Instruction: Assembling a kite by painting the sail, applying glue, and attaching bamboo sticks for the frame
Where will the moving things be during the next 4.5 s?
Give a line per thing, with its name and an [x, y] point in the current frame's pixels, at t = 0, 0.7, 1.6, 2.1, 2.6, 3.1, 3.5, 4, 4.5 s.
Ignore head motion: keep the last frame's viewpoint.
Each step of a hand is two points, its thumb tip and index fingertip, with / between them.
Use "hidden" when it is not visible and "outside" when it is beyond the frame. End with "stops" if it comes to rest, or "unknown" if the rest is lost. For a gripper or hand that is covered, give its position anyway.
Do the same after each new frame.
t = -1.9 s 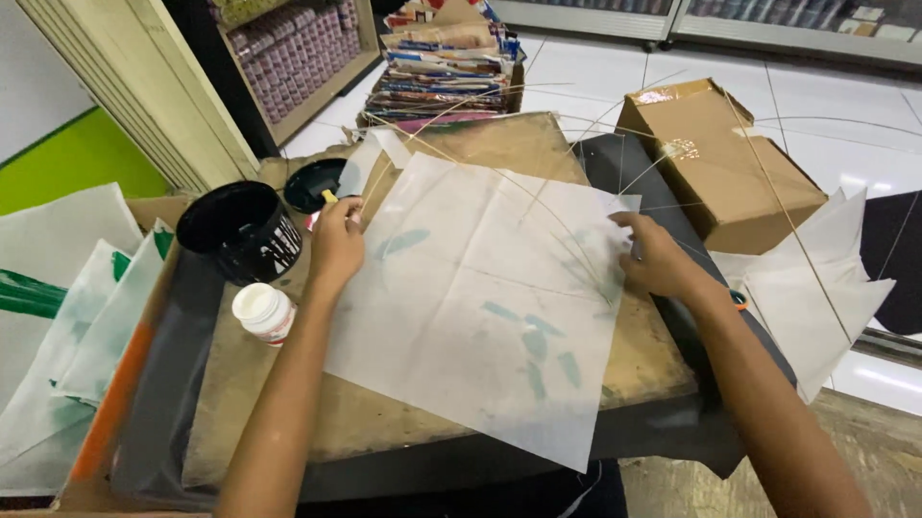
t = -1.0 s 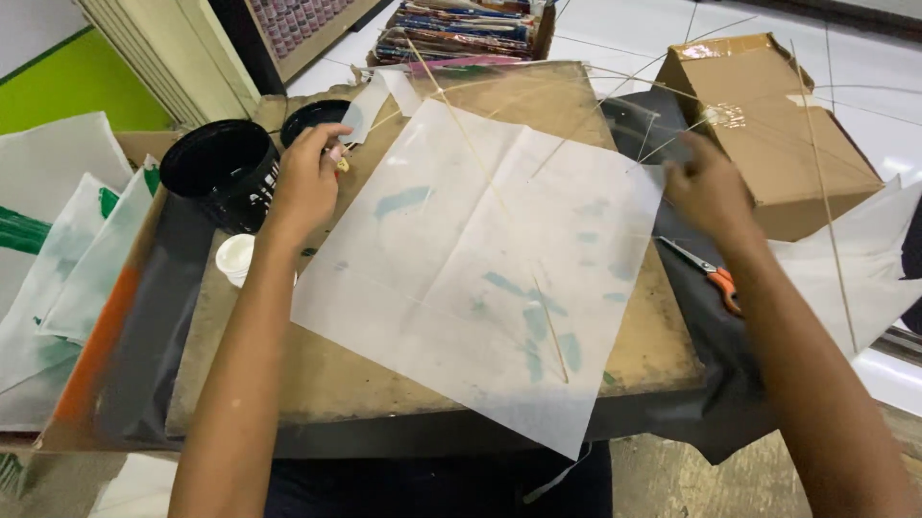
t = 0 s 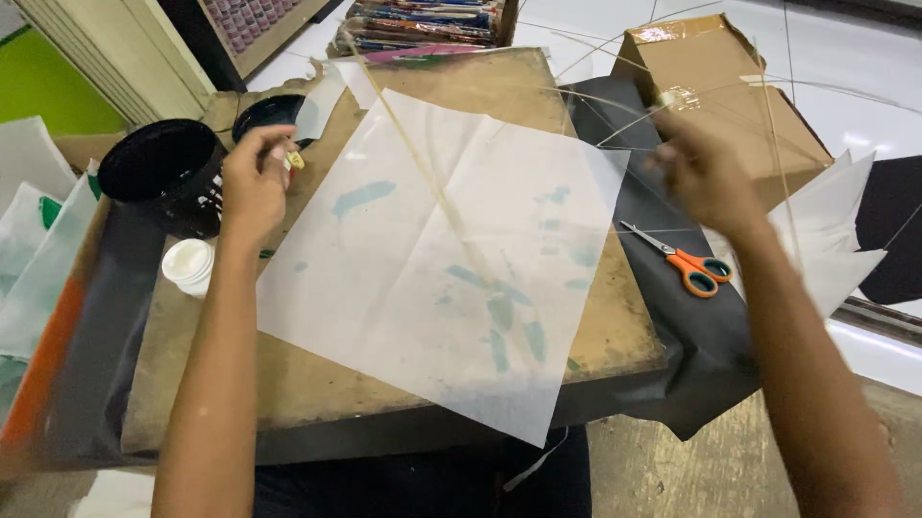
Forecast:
bamboo kite frame with string: [435, 190] [436, 193] [413, 184] [405, 195] [297, 217] [280, 118] [480, 134] [513, 206] [490, 202]
tangled bunch of bamboo kite frames: [742, 129] [718, 128] [724, 119] [736, 113] [786, 140] [799, 144] [800, 119] [784, 110] [791, 107]
left hand: [279, 148]/[294, 132] [271, 162]/[289, 149] [253, 149]/[265, 135] [275, 157]/[283, 140] [289, 163]/[292, 143] [314, 156]/[318, 137] [347, 166]/[364, 145] [439, 196]/[435, 166] [489, 246]/[468, 203]
right hand: [668, 155]/[654, 112] [680, 131]/[655, 127] [790, 43]/[763, 45] [718, 70]/[697, 68] [613, 98]/[600, 85] [668, 95]/[655, 81] [813, 76]/[801, 55] [769, 68]/[768, 53] [656, 141]/[676, 82]

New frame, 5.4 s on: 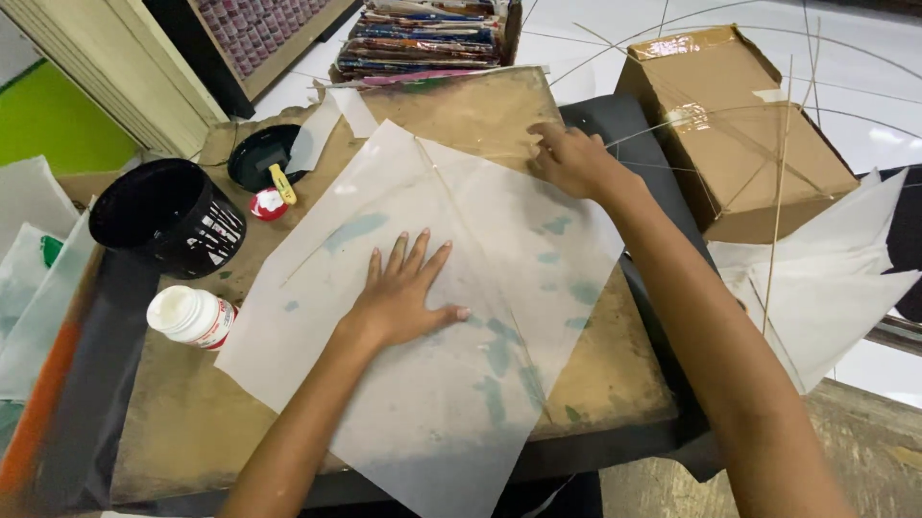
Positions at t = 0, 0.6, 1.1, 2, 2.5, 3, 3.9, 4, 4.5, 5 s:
bamboo kite frame with string: [473, 248] [473, 248] [473, 248] [524, 255] [460, 244] [473, 254] [463, 265] [461, 269] [457, 275] [457, 275]
tangled bunch of bamboo kite frames: [771, 151] [854, 161] [897, 164] hidden hidden hidden hidden hidden hidden hidden
white kite sail sheet with green smudges: [421, 309] [425, 305] [441, 301] [456, 295] [462, 282] [460, 279] [457, 296] stops
left hand: [469, 312]/[449, 247] [468, 313]/[447, 245] [489, 294]/[466, 238] [479, 299]/[465, 238] [393, 261]/[404, 233] [440, 291]/[431, 245] [424, 299]/[410, 242] [422, 300]/[409, 242] [420, 302]/[411, 245] [428, 304]/[423, 255]
right hand: [540, 154]/[530, 137] [633, 99]/[658, 104] [494, 254]/[493, 202] [520, 247]/[503, 182] [469, 265]/[455, 219] [488, 279]/[471, 230] [459, 298]/[447, 238] [455, 305]/[441, 250] [447, 310]/[437, 253] [442, 312]/[442, 251]

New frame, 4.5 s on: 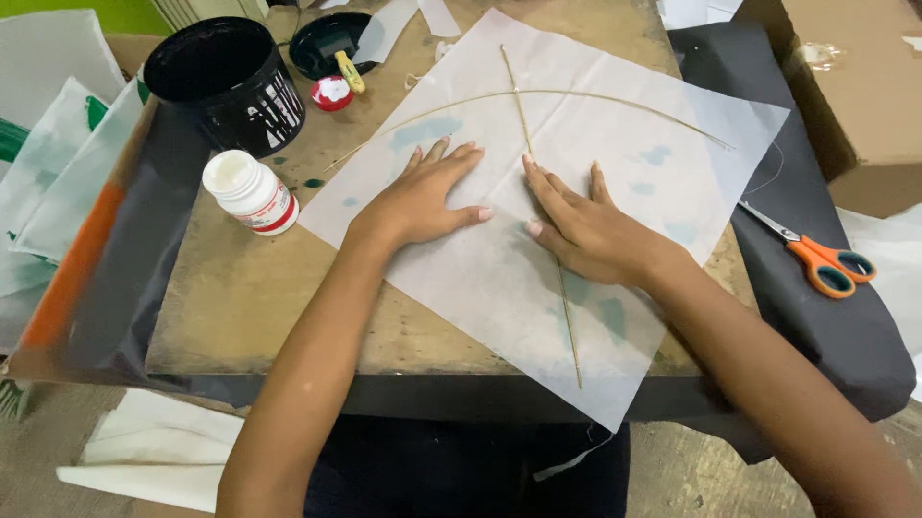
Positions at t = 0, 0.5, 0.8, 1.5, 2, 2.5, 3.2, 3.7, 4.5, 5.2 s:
bamboo kite frame with string: [540, 184] [540, 184] [540, 184] [545, 186] [562, 138] [558, 110] [548, 131] [550, 119] [553, 123] [540, 137]
left hand: [489, 215]/[483, 155] [497, 219]/[494, 169] [499, 219]/[495, 168] [489, 189]/[488, 157] [507, 52]/[513, 84] [547, 2]/outside [547, 14]/[564, 9] [534, 2]/outside [558, 50]/[557, 18] [555, 68]/[559, 26]
right hand: [526, 222]/[520, 158] [525, 219]/[527, 157] [519, 227]/[526, 163] [547, 195]/[578, 119] [569, 168]/[588, 109] [570, 167]/[561, 135] [562, 180]/[542, 149] [562, 173]/[553, 138] [554, 194]/[539, 186] [545, 209]/[527, 210]

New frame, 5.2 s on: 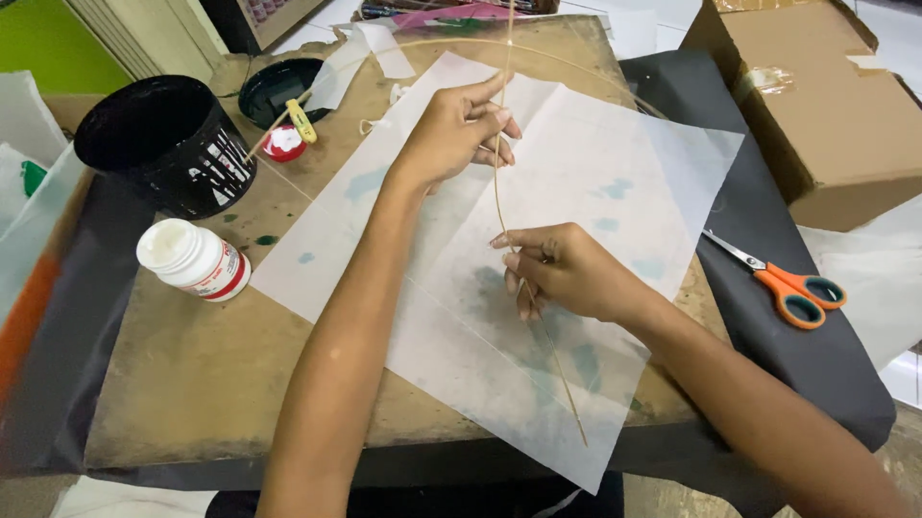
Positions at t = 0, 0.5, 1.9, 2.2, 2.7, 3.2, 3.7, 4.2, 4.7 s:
bamboo kite frame with string: [497, 180] [526, 158] [516, 153] [518, 159] [522, 154] [500, 206] [506, 211] [495, 185] [495, 185]
left hand: [505, 112]/[507, 68] [530, 114]/[510, 73] [520, 119]/[507, 75] [522, 119]/[511, 73] [533, 114]/[523, 81] [463, 136]/[466, 132] [463, 172]/[466, 159] [455, 170]/[457, 156] [367, 220]/[373, 202]
right hand: [506, 257]/[489, 257] [521, 210]/[511, 191] [514, 223]/[516, 179] [517, 223]/[513, 179] [519, 219]/[525, 171] [511, 242]/[514, 192] [518, 256]/[505, 203] [510, 251]/[510, 201] [415, 271]/[399, 220]

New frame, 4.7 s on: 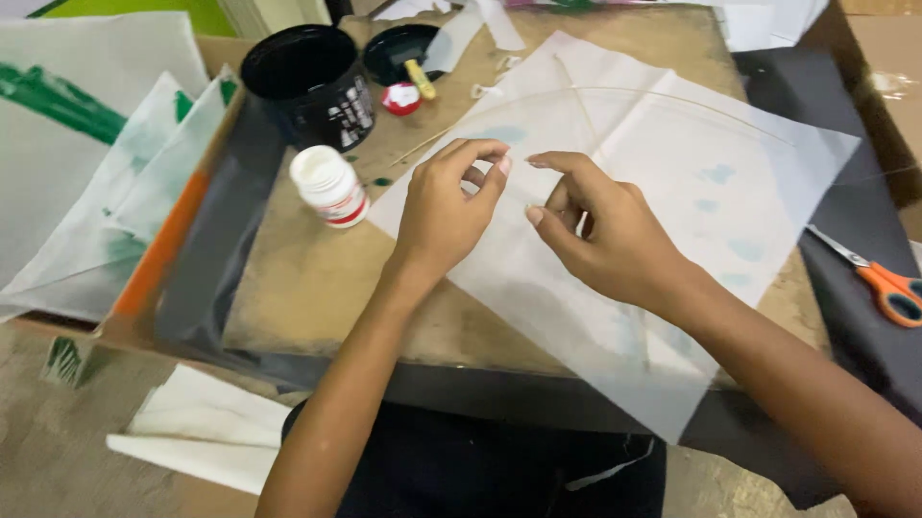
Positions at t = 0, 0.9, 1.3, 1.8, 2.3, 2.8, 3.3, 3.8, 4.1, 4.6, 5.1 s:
white glue jar with red label: [329, 187] [329, 187] [337, 180] [351, 203] [352, 206] [361, 220] [370, 221] [366, 211] [354, 201] [360, 188] [354, 189]
left hand: [500, 165]/[505, 151] [278, 166]/[286, 147] [294, 148]/[310, 134] [304, 172]/[356, 170] [312, 179]/[350, 161] [342, 200]/[368, 173] [354, 205]/[373, 175] [335, 188]/[358, 166] [300, 171]/[339, 151] [319, 178]/[321, 139] [305, 170]/[317, 131]
right hand: [541, 214]/[534, 167] [347, 211]/[322, 170] [355, 219]/[334, 184] [383, 252]/[367, 226] [385, 252]/[367, 222] [401, 266]/[396, 247] [403, 269]/[397, 245] [410, 258]/[390, 229] [406, 237]/[374, 212] [402, 231]/[370, 182] [396, 252]/[355, 202]

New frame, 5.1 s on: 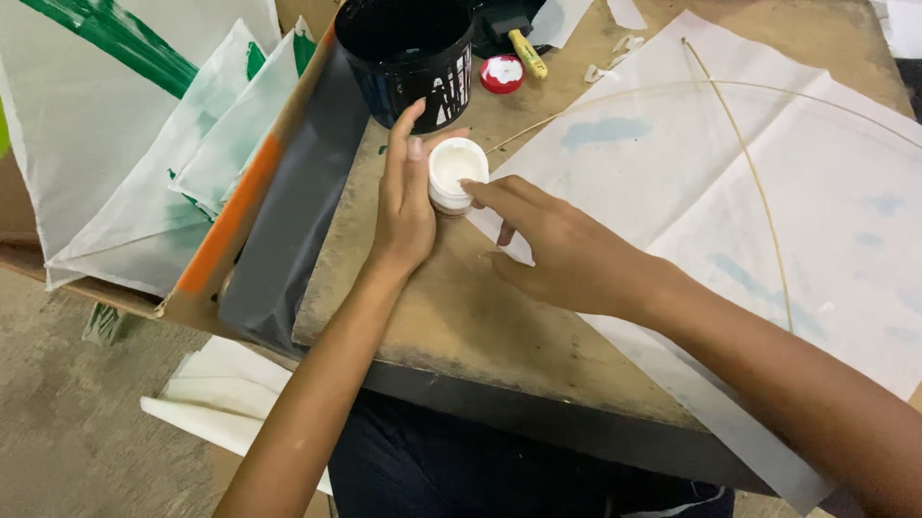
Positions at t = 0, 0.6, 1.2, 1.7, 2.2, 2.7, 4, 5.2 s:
bamboo kite frame with string: [751, 161] [751, 161] [751, 161] [751, 161] [751, 161] [751, 161] [751, 161] [760, 203]
white glue jar with red label: [457, 174] [468, 192] [461, 193] [467, 202] [466, 208] [469, 207] [451, 189] [429, 189]
left hand: [414, 147]/[425, 101] [468, 212]/[450, 110] [510, 253]/[457, 112] [438, 170]/[443, 107] [454, 190]/[462, 132] [450, 184]/[461, 133] [412, 158]/[425, 129] [710, 130]/[731, 92]
right hand: [507, 255]/[465, 191] [522, 227]/[497, 169] [508, 219]/[482, 168] [509, 225]/[478, 205] [518, 264]/[482, 231] [512, 263]/[475, 228] [515, 228]/[475, 191] [783, 245]/[810, 156]

